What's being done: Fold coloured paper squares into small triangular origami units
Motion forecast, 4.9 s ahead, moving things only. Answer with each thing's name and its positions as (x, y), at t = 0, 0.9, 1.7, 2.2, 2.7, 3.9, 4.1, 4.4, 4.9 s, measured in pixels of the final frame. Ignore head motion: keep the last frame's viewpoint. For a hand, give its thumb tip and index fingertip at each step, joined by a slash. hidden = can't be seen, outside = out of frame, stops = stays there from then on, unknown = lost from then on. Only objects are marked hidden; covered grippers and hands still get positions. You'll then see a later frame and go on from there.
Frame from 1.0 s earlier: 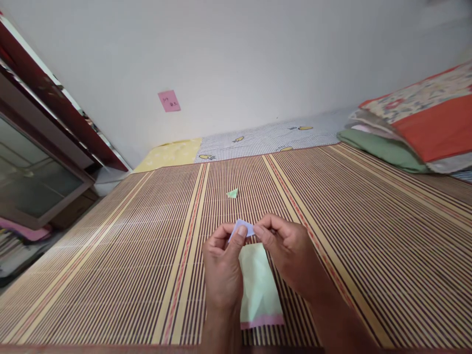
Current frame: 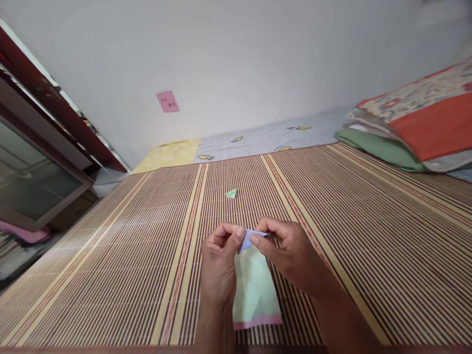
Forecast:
purple folded paper: (251, 238) (254, 232) (248, 230) (247, 236) (245, 233) (248, 237) (249, 226) (253, 223) (252, 230)
left hand: (246, 226)/(244, 236) (251, 222)/(256, 225) (247, 224)/(246, 227) (243, 224)/(244, 225) (240, 224)/(239, 231) (246, 224)/(242, 238) (245, 222)/(240, 225) (252, 231)/(251, 225) (251, 236)/(249, 231)
right hand: (251, 234)/(261, 248) (261, 228)/(245, 227) (255, 223)/(256, 232) (250, 230)/(247, 238) (247, 238)/(252, 252) (246, 231)/(250, 237) (250, 224)/(254, 221) (257, 218)/(260, 219) (258, 237)/(257, 231)

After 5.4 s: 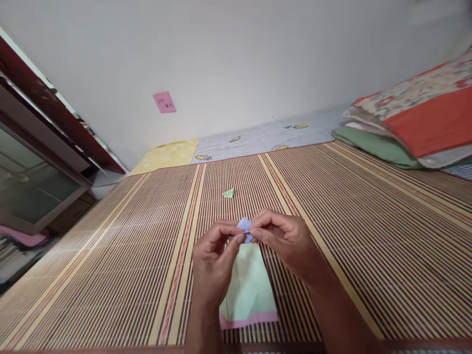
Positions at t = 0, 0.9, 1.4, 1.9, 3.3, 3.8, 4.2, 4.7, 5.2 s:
purple folded paper: (246, 229) (242, 229) (241, 230) (244, 230) (253, 225) (248, 230) (243, 224) (240, 221) (238, 216)
left hand: (244, 235)/(245, 235) (243, 228)/(237, 231) (240, 227)/(228, 221) (242, 229)/(242, 238) (255, 229)/(251, 230) (248, 230)/(248, 228) (243, 227)/(244, 228) (238, 225)/(239, 228) (236, 225)/(233, 220)
right hand: (250, 230)/(250, 234) (246, 227)/(250, 229) (244, 227)/(247, 239) (250, 224)/(252, 239) (258, 227)/(257, 232) (254, 227)/(253, 236) (252, 224)/(247, 228) (246, 226)/(244, 229) (253, 224)/(245, 214)

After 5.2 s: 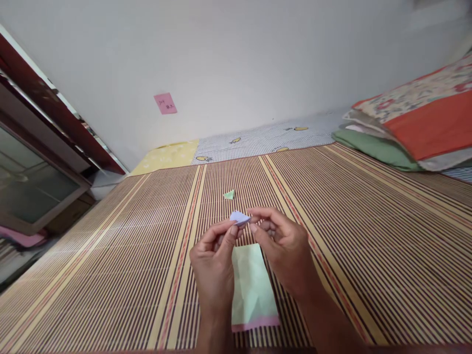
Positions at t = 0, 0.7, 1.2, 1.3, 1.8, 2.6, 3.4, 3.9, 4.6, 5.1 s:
purple folded paper: (240, 218) (247, 224) (249, 224) (249, 224) (257, 231) (252, 229) (244, 225) (245, 226) (244, 226) (238, 227)
left hand: (238, 226)/(235, 222) (247, 231)/(245, 223) (247, 231)/(246, 223) (248, 232)/(248, 224) (257, 240)/(260, 235) (253, 233)/(250, 234) (245, 229)/(240, 227) (245, 228)/(238, 226) (243, 227)/(244, 233) (244, 226)/(242, 231)
right hand: (255, 226)/(246, 216) (258, 226)/(250, 228) (259, 221)/(255, 220) (257, 219)/(256, 221) (260, 228)/(264, 228) (255, 232)/(255, 228) (252, 228)/(253, 236) (253, 227)/(254, 231) (251, 224)/(251, 233) (248, 225)/(249, 239)

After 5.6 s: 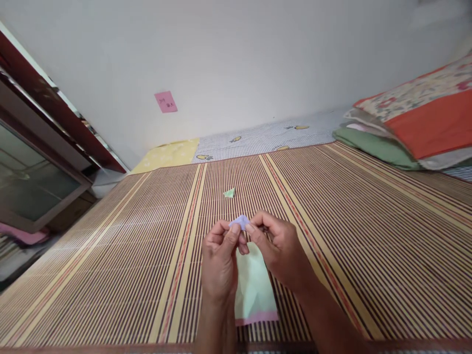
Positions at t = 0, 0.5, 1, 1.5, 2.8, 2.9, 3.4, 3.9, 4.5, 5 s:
purple folded paper: (240, 223) (242, 223) (244, 230) (246, 234) (245, 227) (247, 226) (253, 225) (254, 227) (253, 231) (253, 240)
left hand: (240, 222)/(239, 235) (236, 220)/(242, 233) (244, 230)/(239, 228) (249, 228)/(250, 235) (246, 228)/(250, 226) (245, 227)/(251, 225) (248, 228)/(257, 224) (254, 230)/(261, 228) (258, 230)/(258, 228) (257, 233)/(249, 216)
right hand: (246, 224)/(249, 240) (248, 224)/(251, 240) (250, 229)/(240, 222) (252, 225)/(249, 234) (255, 223)/(253, 224) (253, 224)/(251, 222) (258, 225)/(252, 222) (268, 217)/(261, 221) (262, 219)/(254, 228) (261, 225)/(250, 232)

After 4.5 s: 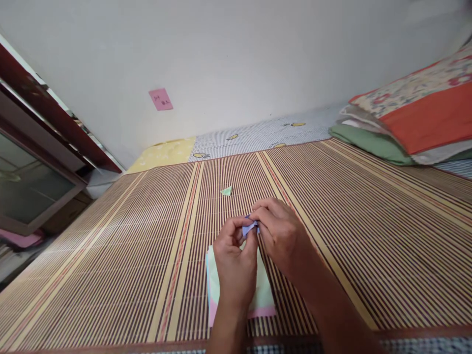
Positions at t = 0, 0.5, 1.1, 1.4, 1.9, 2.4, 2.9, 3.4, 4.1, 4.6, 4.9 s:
purple folded paper: (250, 228) (250, 237) (240, 230) (242, 232) (243, 227) (243, 227) (246, 226) stops
left hand: (255, 228)/(254, 225) (253, 230)/(246, 214) (244, 226)/(244, 226) (246, 230)/(247, 234) (243, 228)/(250, 233) (244, 227)/(251, 233) (245, 226)/(248, 228) (246, 225)/(246, 228) (248, 225)/(246, 227) (250, 224)/(248, 225) (251, 229)/(248, 223)
right hand: (258, 216)/(251, 225) (257, 222)/(246, 230) (251, 225)/(252, 236) (253, 225)/(248, 232) (259, 219)/(255, 228) (256, 221)/(249, 224) (254, 224)/(245, 221) (257, 226)/(242, 214) (255, 221)/(245, 213) (252, 223)/(246, 211) (253, 224)/(247, 218)

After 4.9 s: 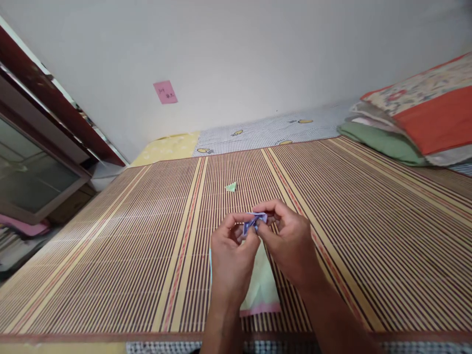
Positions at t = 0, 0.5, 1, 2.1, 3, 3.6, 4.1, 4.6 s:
purple folded paper: (254, 221) (254, 222) (256, 225) (258, 227) (254, 228) (249, 228) (245, 229) (254, 227)
left hand: (259, 225)/(256, 218) (252, 222)/(261, 224) (252, 223)/(262, 224) (253, 224)/(266, 222) (250, 220)/(245, 220) (248, 222)/(249, 223) (242, 227)/(248, 223) (249, 213)/(252, 214)
right hand: (260, 220)/(254, 213) (266, 213)/(258, 217) (266, 221)/(255, 224) (263, 222)/(261, 229) (259, 220)/(258, 230) (255, 222)/(253, 233) (247, 229)/(247, 238) (257, 222)/(255, 229)

